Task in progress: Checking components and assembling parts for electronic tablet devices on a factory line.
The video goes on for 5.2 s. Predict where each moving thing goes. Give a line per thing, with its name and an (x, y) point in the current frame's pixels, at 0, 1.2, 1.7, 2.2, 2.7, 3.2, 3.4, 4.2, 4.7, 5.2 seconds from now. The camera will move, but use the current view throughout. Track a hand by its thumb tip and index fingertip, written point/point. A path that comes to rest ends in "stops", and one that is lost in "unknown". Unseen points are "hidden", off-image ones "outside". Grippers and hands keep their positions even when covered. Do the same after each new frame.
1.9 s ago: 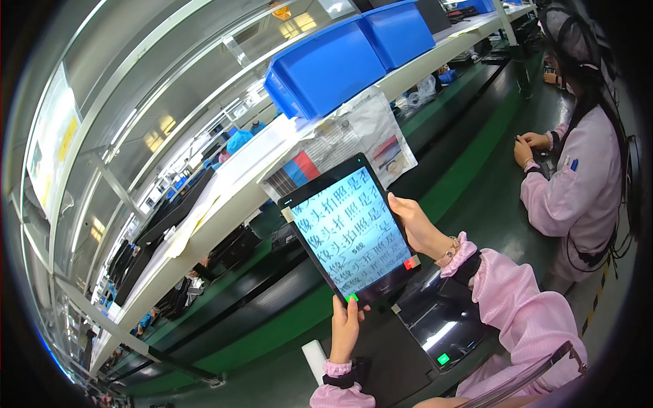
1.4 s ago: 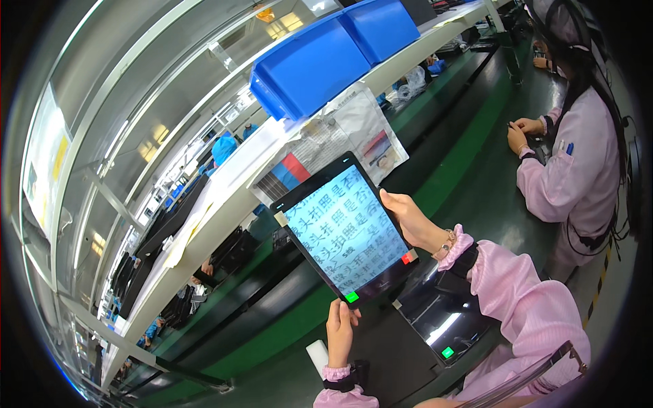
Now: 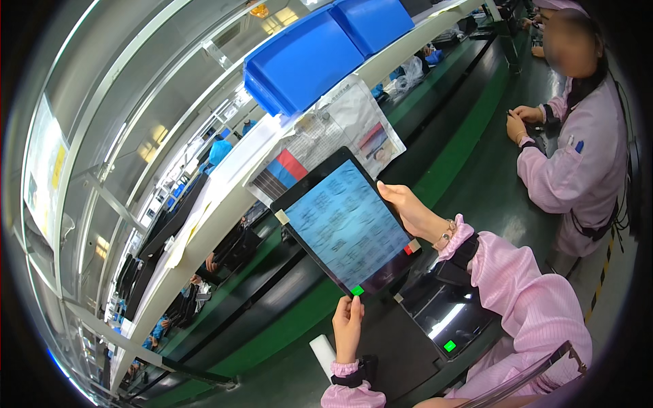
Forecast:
black tablet: (345, 226) (344, 223) (344, 222) (362, 267) (372, 311) (365, 322) (365, 316) (372, 301) (384, 294) (372, 275)
left hand: (358, 301)/(360, 306) (355, 296)/(358, 310) (357, 294)/(358, 308) (357, 301)/(346, 289) (349, 326)/(342, 315) (339, 343)/(335, 329) (332, 354)/(343, 336) (342, 352)/(351, 335) (347, 340)/(355, 327) (341, 329)/(344, 309)

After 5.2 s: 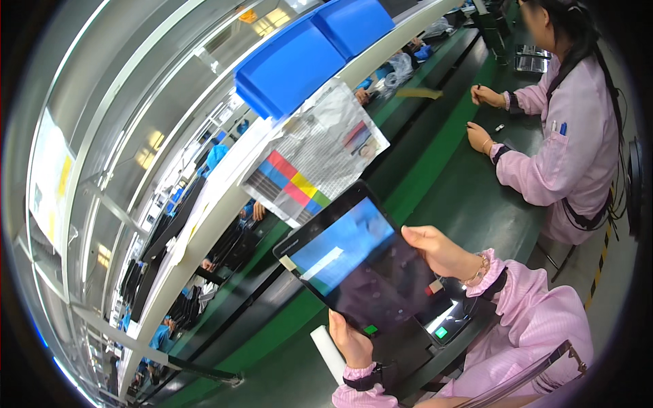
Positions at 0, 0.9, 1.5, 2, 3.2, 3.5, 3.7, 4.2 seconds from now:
black tablet: (359, 263) (336, 225) (332, 230) (331, 231) (349, 305) (353, 321) (372, 324) (367, 333)
white foam strip: (330, 355) (330, 355) (330, 355) (330, 355) (330, 355) (330, 355) (342, 377) (337, 395)
left hand: (334, 316)/(336, 298) (359, 307)/(362, 305) (356, 311)/(363, 313) (354, 311)/(362, 315) (317, 322)/(319, 312) (318, 334)/(325, 326) (347, 363)/(335, 352) (346, 395)/(337, 378)
right hand: (407, 231)/(392, 249) (387, 186)/(369, 204) (383, 189)/(367, 207) (382, 189)/(365, 207) (374, 269)/(362, 264) (372, 287)/(363, 296) (382, 293)/(379, 301) (383, 296)/(374, 291)

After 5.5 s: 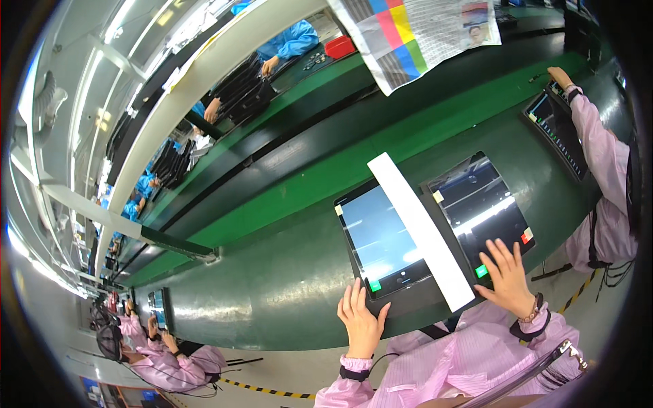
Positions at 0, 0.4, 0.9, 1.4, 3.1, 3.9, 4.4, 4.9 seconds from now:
black tablet: (482, 213) (482, 213) (482, 213) (499, 220) (432, 144) (432, 93) (419, 84) (415, 82)
left hand: (388, 308)/(362, 291) (389, 309)/(374, 290) (393, 308)/(366, 288) (392, 307)/(369, 289) (383, 237)/(392, 204) (427, 196)/(405, 150) (417, 173)/(397, 133) (415, 165)/(395, 128)
right hand: (482, 291)/(486, 258) (528, 222)/(536, 192) (528, 193)/(523, 202) (538, 206)/(536, 210) (514, 146)/(493, 161) (513, 77)/(476, 89) (482, 53)/(453, 70) (469, 50)/(441, 67)

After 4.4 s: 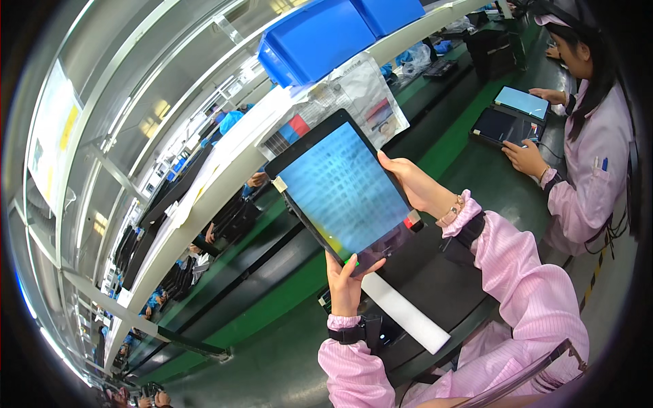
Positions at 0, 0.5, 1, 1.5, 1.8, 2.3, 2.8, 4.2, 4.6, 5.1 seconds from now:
black tablet: (345, 196) (344, 194) (344, 193) (374, 225) (380, 235) (381, 230) (379, 236) (376, 234) (392, 251) (409, 274)
left hand: (357, 261)/(340, 236) (356, 255)/(339, 232) (357, 258)/(341, 233) (345, 248)/(348, 239) (338, 255)/(357, 253) (389, 317)/(379, 297) (396, 329)/(384, 311) (390, 324)/(386, 314) (390, 317)/(378, 307) (373, 296)/(374, 290)
right hand: (381, 154)/(365, 176) (375, 154)/(359, 175) (379, 154)/(363, 174) (418, 187)/(408, 205) (430, 200)/(420, 220) (451, 196)/(435, 223) (451, 204)/(433, 230) (444, 202)/(420, 226) (448, 219)/(425, 215) (456, 238)/(443, 247)

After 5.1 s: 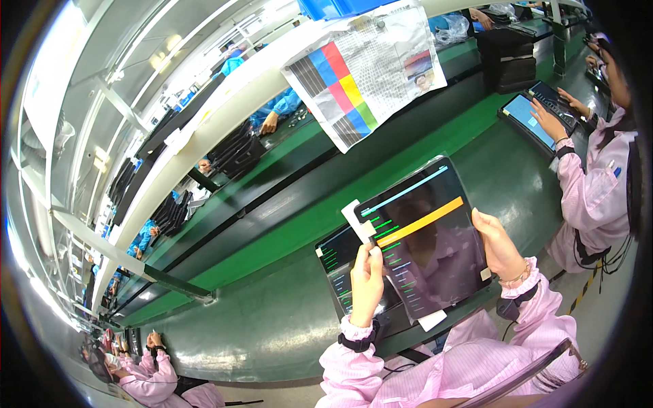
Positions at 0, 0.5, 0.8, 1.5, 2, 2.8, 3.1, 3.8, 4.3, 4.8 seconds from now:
black tablet: (345, 270) (345, 270) (345, 270) (345, 270) (345, 270) (345, 270) (345, 270) (299, 260) (232, 231) (202, 244)
black tablet: (423, 239) (455, 232) (437, 233) (437, 233) (437, 233) (437, 233) (437, 233) (364, 234) (271, 214) (226, 232)
white foam strip: (431, 318) (398, 253) (389, 238) (464, 199) (455, 193) (465, 206) (466, 204) (399, 213) (381, 223) (368, 232)
black foam tray: (398, 324) (398, 324) (398, 324) (398, 324) (398, 324) (398, 324) (398, 324) (333, 258) (255, 236) (215, 245)
left hand: (380, 255)/(382, 248) (432, 329)/(436, 304) (428, 323)/(440, 304) (436, 312)/(436, 299) (433, 309)/(433, 298) (421, 296)/(419, 283) (426, 295)/(424, 282) (378, 307)/(373, 315) (281, 258)/(280, 270) (303, 259)/(304, 267)
right hand: (478, 212)/(462, 219) (478, 199)/(470, 208) (461, 226)/(455, 213) (481, 247)/(478, 226) (477, 246)/(472, 226) (487, 241)/(484, 224) (487, 239)/(484, 223) (416, 238)/(413, 226) (410, 239)/(403, 234) (394, 254)/(386, 248)

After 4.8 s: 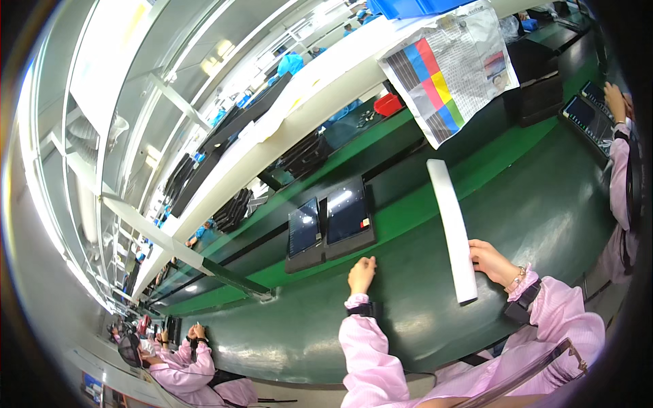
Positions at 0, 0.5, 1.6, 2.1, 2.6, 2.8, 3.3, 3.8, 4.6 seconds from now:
white foam strip: (454, 231) (424, 249) (409, 259) (408, 257) (405, 253) (402, 251) (407, 259) (385, 261) (366, 266)
left hand: (374, 259)/(373, 268) (401, 263)/(406, 267) (403, 267)/(400, 276) (401, 267)/(399, 277) (402, 266)/(401, 275) (400, 266)/(401, 273) (401, 268)/(401, 276) (383, 271)/(388, 276) (379, 275)/(352, 273)
right hand: (469, 256)/(462, 250) (437, 272)/(436, 255) (428, 281)/(423, 268) (428, 305)/(413, 301) (423, 359)/(397, 342) (431, 363)/(402, 350) (481, 207)/(473, 210) (474, 222)/(467, 227) (477, 220)/(471, 226)

